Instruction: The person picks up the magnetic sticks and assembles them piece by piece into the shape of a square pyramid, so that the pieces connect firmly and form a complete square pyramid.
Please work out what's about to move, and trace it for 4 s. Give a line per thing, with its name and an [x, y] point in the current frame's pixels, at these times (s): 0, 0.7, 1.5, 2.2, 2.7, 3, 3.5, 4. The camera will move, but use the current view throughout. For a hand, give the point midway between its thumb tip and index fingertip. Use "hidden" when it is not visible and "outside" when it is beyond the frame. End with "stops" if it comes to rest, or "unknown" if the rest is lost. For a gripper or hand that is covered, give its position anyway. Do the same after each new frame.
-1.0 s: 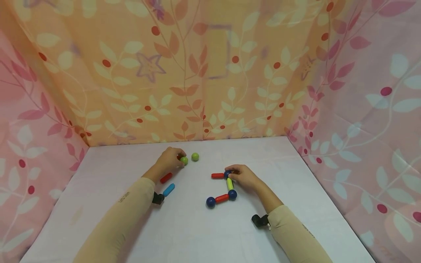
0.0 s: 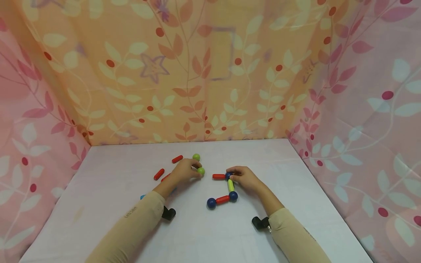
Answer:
green magnetic ball: [201, 172] [208, 177] stops
blue magnetic stick: [143, 197] [143, 197] [143, 197] [143, 197] [143, 197] [143, 197] [150, 196] [160, 190]
left hand: [201, 172] [208, 178] [207, 179] [181, 179] [159, 187] [150, 195] [150, 200] [161, 193]

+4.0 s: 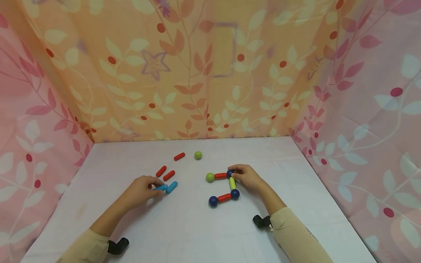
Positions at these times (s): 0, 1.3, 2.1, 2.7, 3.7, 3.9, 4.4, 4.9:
magnetic stick and ball frame: [225, 188] [225, 188] [225, 188] [225, 188] [222, 187] [220, 187] [212, 188] [208, 188]
green magnetic ball: [210, 178] [210, 178] [210, 178] [210, 178] [209, 178] [208, 178] [200, 179] [196, 178]
blue magnetic stick: [161, 188] [203, 183] [208, 183] [211, 188] [210, 189] [208, 189] [201, 189] [197, 189]
left hand: [162, 191] [201, 187] [206, 186] [210, 190] [209, 191] [208, 191] [200, 192] [194, 190]
right hand: [229, 173] [229, 172] [229, 172] [229, 172] [228, 173] [227, 173] [219, 174] [215, 174]

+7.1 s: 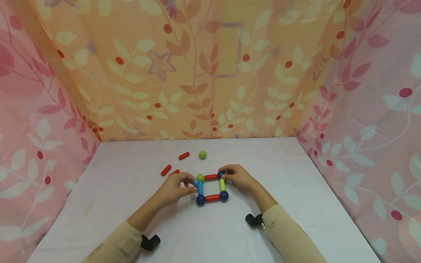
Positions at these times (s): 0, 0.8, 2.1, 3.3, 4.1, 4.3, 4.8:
green magnetic ball: [201, 178] [201, 178] [199, 179] [198, 188] stops
blue magnetic stick: [201, 189] [201, 189] [199, 189] [208, 193] stops
blue magnetic stick: [196, 184] [202, 192] [202, 192] [219, 189] stops
left hand: [196, 187] [202, 194] [196, 178] [194, 189] [177, 173] [173, 172] [174, 176]
right hand: [219, 174] [219, 174] [223, 191] [223, 176] stops

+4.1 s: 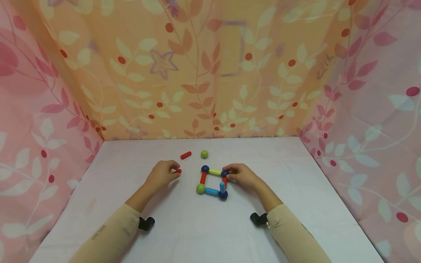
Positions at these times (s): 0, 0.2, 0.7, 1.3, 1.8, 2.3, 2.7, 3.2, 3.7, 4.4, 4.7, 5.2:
green magnetic ball: [201, 189] [201, 189] [201, 189] [201, 189] [201, 189] [201, 189] [202, 192] [204, 196] [203, 196] [207, 197] [212, 197] [214, 197]
blue magnetic stick: [212, 192] [212, 192] [212, 192] [212, 192] [212, 192] [212, 192] [214, 192] [215, 193] [215, 193] [218, 190] [220, 187] [220, 186]
blue magnetic stick: [222, 188] [222, 188] [222, 188] [222, 188] [222, 188] [222, 188] [224, 186] [226, 184] [225, 183] [226, 179] [225, 174] [223, 172]
red magnetic stick: [178, 172] [177, 172] [178, 173] [182, 172] [192, 172] [201, 179] [203, 183] [205, 187] [205, 188] [208, 188] [212, 187] [214, 188]
left hand: [178, 172] [175, 172] [176, 175] [182, 173] [192, 175] [199, 180] [202, 184] [203, 188] [195, 174] [193, 179] [192, 183] [192, 184]
right hand: [224, 174] [224, 174] [223, 174] [223, 173] [223, 174] [223, 173] [222, 172] [219, 171] [228, 185] [226, 184] [226, 178] [223, 177]

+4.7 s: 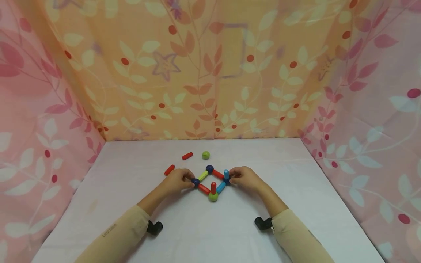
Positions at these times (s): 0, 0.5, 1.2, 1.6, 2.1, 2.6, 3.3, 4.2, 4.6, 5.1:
red magnetic stick: [170, 169] [170, 169] [170, 169] [171, 168] [170, 168] [172, 167] [180, 167] [196, 175] stops
left hand: [194, 184] [194, 184] [173, 168] [169, 168] [170, 171] [170, 170] [181, 170] [196, 176] [197, 179] [194, 185]

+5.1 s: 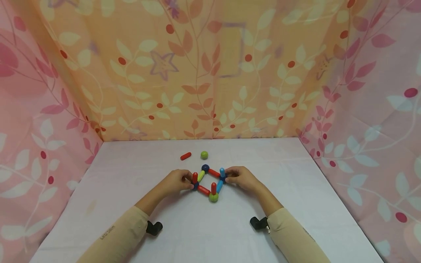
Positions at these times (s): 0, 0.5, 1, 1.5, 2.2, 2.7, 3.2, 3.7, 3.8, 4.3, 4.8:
green magnetic ball: [214, 197] [219, 195] [224, 192] [224, 192] [224, 191] [226, 181] stops
blue magnetic stick: [220, 186] [220, 180] [219, 180] [219, 180] [218, 180] [216, 176] stops
blue magnetic stick: [222, 172] [220, 169] [216, 168] [216, 166] [215, 167] [208, 167] stops
red magnetic stick: [214, 188] [219, 187] [223, 184] [223, 183] [224, 183] [225, 175] stops
red magnetic stick: [195, 178] [196, 183] [202, 188] [201, 188] [203, 190] [214, 192] stops
left hand: [193, 185] [194, 192] [197, 197] [192, 176] [194, 178] [192, 189] [193, 192] [187, 172] [185, 167] [183, 155] [187, 156]
right hand: [224, 177] [221, 173] [218, 170] [226, 182] [224, 189] [226, 180] stops

